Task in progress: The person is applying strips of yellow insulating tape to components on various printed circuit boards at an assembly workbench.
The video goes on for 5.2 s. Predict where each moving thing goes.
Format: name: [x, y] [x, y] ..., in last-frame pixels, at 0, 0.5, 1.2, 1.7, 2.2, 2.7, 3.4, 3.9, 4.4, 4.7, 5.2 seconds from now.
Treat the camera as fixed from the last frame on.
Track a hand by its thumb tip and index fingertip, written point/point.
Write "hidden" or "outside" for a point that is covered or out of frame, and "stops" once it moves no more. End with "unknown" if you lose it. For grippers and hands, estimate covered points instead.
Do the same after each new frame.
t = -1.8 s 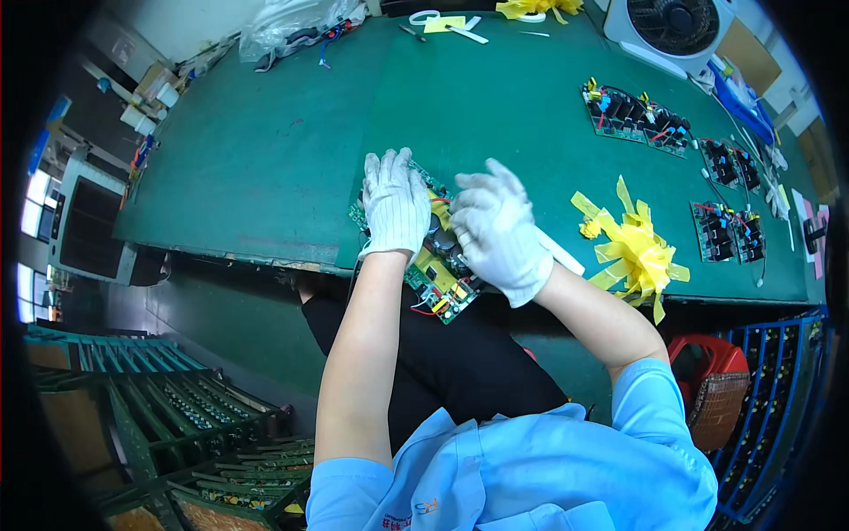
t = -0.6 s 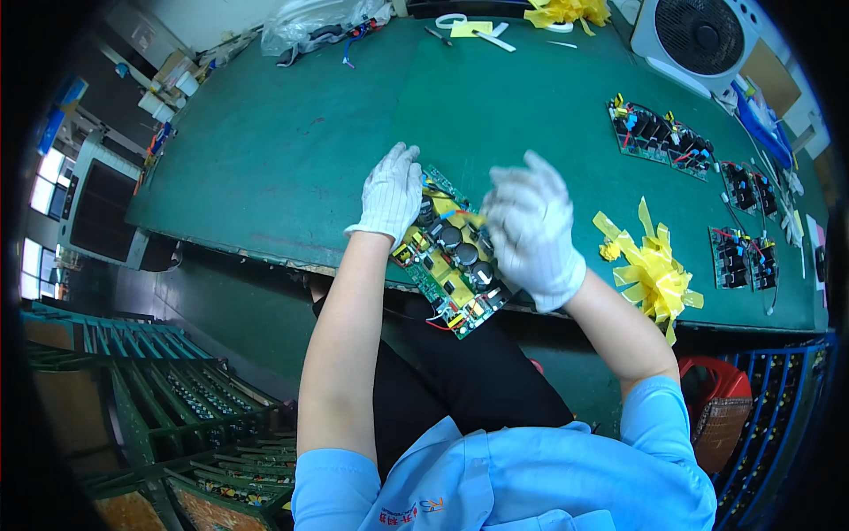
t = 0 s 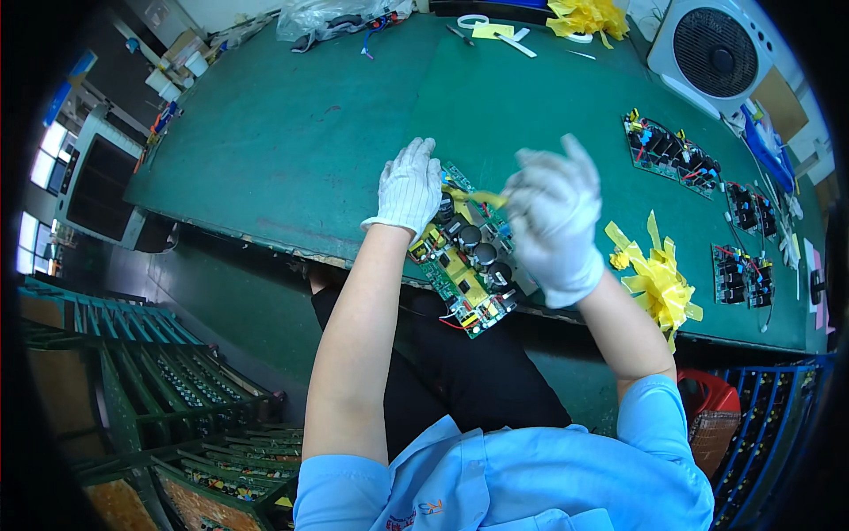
long yellow tape strip: [478, 198] [479, 185] [449, 178] [418, 173] [407, 154] [397, 134] [435, 126] [384, 153] [373, 157] [360, 104] [366, 100]
left hand: [433, 163]/[428, 141] [429, 163]/[426, 141] [448, 204]/[455, 197] [430, 204]/[433, 193] [422, 166]/[423, 165] [395, 126]/[397, 123] [434, 134]/[437, 141] [373, 153]/[382, 151] [357, 150]/[367, 145] [345, 95]/[356, 88] [335, 81]/[368, 64]
right hand: [519, 210]/[512, 207] [501, 176]/[504, 171] [468, 154]/[460, 136] [435, 196]/[436, 186] [436, 187]/[451, 179] [454, 184]/[459, 181] [453, 181]/[453, 180] [444, 184]/[422, 168] [452, 187]/[436, 170] [449, 182]/[437, 164] [521, 131]/[514, 136]

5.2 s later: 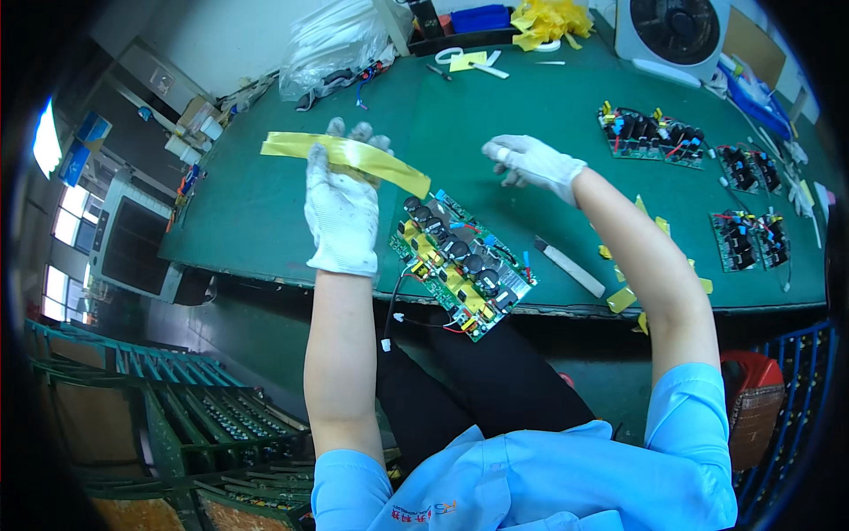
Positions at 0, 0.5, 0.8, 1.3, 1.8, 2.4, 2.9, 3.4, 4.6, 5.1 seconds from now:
green circuit board with capacitors: [432, 239] [432, 239] [432, 239] [432, 239] [432, 239] [432, 239] [431, 234] [421, 236] [390, 221] [420, 213]
green circuit board with capacitors: [486, 288] [486, 288] [486, 288] [486, 288] [486, 288] [486, 288] [467, 273] [487, 261] [463, 218] [491, 212]
long yellow tape strip: [348, 154] [476, 134] [679, 208] [659, 273] hidden hidden hidden hidden hidden hidden
white-handled knife: [570, 267] [570, 267] [570, 267] [570, 267] [570, 267] [548, 249] [547, 257] [544, 242] [550, 282] [550, 282]
left hand: [318, 145]/[342, 126] [494, 146]/[496, 126] [677, 217]/[682, 195] [660, 333]/[676, 309] [581, 402]/[599, 385] [465, 369]/[468, 351] [518, 286]/[500, 250] [498, 299]/[490, 265] [330, 197]/[340, 187] [308, 183]/[352, 183]
right hand: [486, 150]/[487, 156] [680, 330]/[681, 329] [627, 376]/[627, 372] [598, 395]/[600, 391] [582, 411]/[585, 408] [561, 266]/[558, 244] [554, 261]/[555, 246] [552, 250]/[554, 233] [471, 211]/[478, 193] [511, 215]/[517, 194]

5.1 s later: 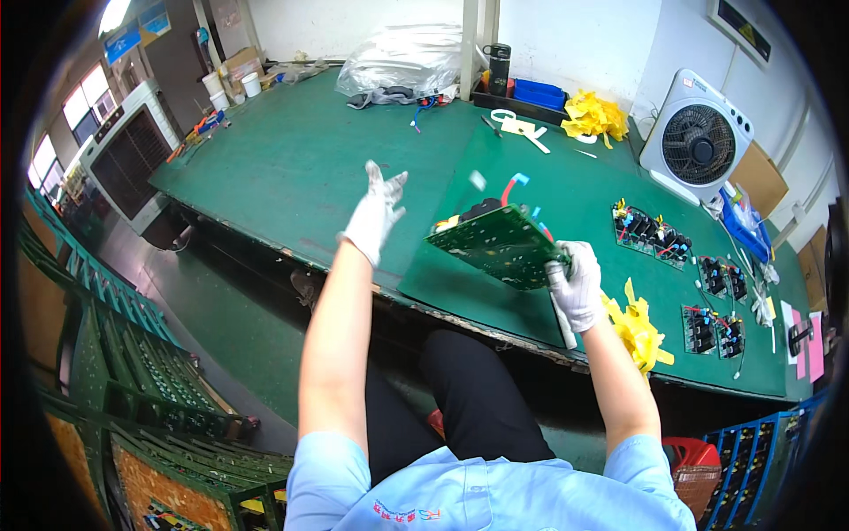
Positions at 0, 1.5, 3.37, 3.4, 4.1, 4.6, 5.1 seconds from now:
green circuit board with capacitors: [471, 236] [424, 257] [434, 248] [434, 249] [443, 238] [385, 203] [449, 242]
green circuit board with capacitors: [531, 255] [472, 268] [493, 269] [492, 270] [529, 250] [556, 179] [541, 209]
left hand: [381, 171]/[406, 191] [452, 254]/[431, 251] [453, 245]/[428, 253] [453, 243]/[427, 252] [432, 191]/[412, 221] [360, 194]/[367, 195] [466, 273]/[455, 258]
right hand: [547, 262]/[556, 247] [468, 256]/[474, 247] [468, 245]/[480, 240] [469, 243]/[480, 238] [554, 226]/[559, 223] [582, 154]/[583, 157] [502, 231]/[518, 219]

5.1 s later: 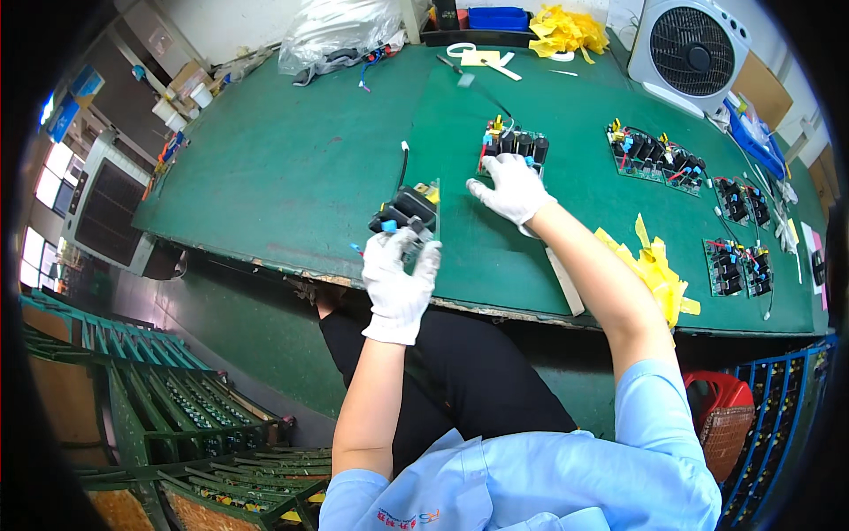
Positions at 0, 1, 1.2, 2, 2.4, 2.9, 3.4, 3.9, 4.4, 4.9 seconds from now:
green circuit board with capacitors: [409, 216] [459, 260] [462, 258] [480, 289] [483, 287] [488, 287] stops
white-handled knife: [564, 281] [548, 258] [545, 255] [539, 274] [555, 281] [506, 305] [505, 304] [505, 304] [517, 289] [504, 304]
short yellow tape strip: [427, 192] [468, 269] [471, 269] [505, 282] stops
left hand: [433, 249]/[416, 235] [466, 283]/[446, 264] [476, 284]/[455, 252] [507, 229]/[502, 228] [506, 234]/[496, 231] [507, 229]/[496, 224] stops
right hand: [472, 185]/[490, 166] [558, 263]/[563, 262] [555, 262]/[560, 259] [543, 267]/[556, 252] [559, 292]/[561, 269] [522, 310]/[523, 299] [522, 312]/[524, 303] [522, 309]/[523, 301] [531, 291]/[532, 278] [524, 305]/[524, 298]

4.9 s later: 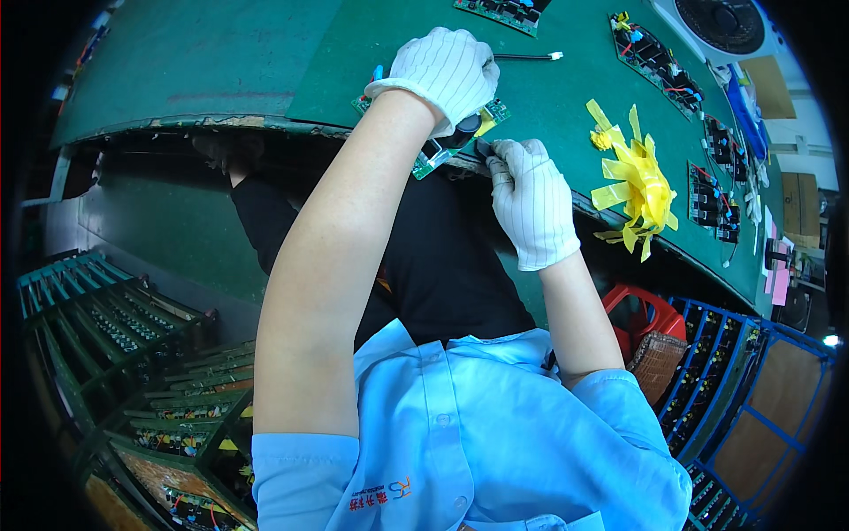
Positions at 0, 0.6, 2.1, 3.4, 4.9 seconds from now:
green circuit board with capacitors: [455, 133] [455, 132] [435, 115] [437, 117] [447, 117]
short yellow tape strip: [486, 123] [486, 123] [471, 95] [466, 93] [568, 93]
left hand: [491, 64]/[472, 61] [490, 64]/[471, 60] [467, 20]/[467, 24] [439, 38]/[442, 23] [440, 23]/[437, 18]
right hand: [497, 162]/[498, 153] [494, 160]/[496, 148] [487, 130]/[481, 116] [484, 111]/[479, 107] [601, 112]/[580, 93]

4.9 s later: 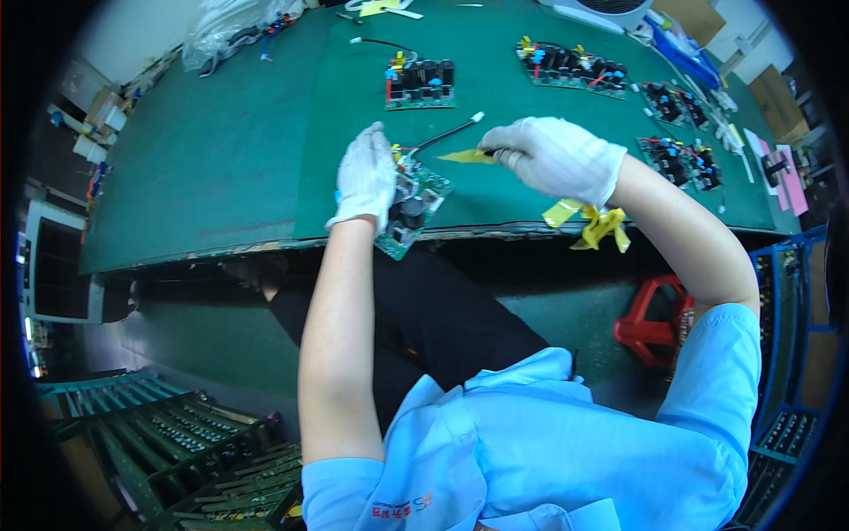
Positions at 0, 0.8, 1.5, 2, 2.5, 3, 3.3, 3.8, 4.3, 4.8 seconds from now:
green circuit board with capacitors: [411, 203] [412, 202] [410, 201] [412, 193] [376, 167] [402, 196] [399, 194] [399, 195] [400, 197] [405, 198]
white-handled knife: hidden hidden [616, 232] [565, 262] [507, 216] [426, 189] [414, 191] [416, 192] hidden hidden
short yellow tape strip: [466, 157] [601, 195] hidden hidden hidden hidden hidden hidden hidden hidden
left hand: [376, 134]/[376, 127] [386, 152]/[388, 136] [381, 198]/[381, 172] [422, 220]/[402, 200] [298, 165]/[342, 137] [334, 178]/[387, 154] [328, 178]/[392, 153] [328, 177]/[392, 154] [338, 173]/[396, 159] [338, 174]/[398, 156]
right hand: [503, 154]/[487, 146] [622, 210]/[610, 199] [624, 245]/[613, 207] [573, 267]/[565, 226] [507, 239]/[511, 208] [436, 200]/[435, 184] [429, 202]/[422, 186] [429, 203]/[425, 188] [431, 200]/[413, 178] [434, 175]/[411, 147]

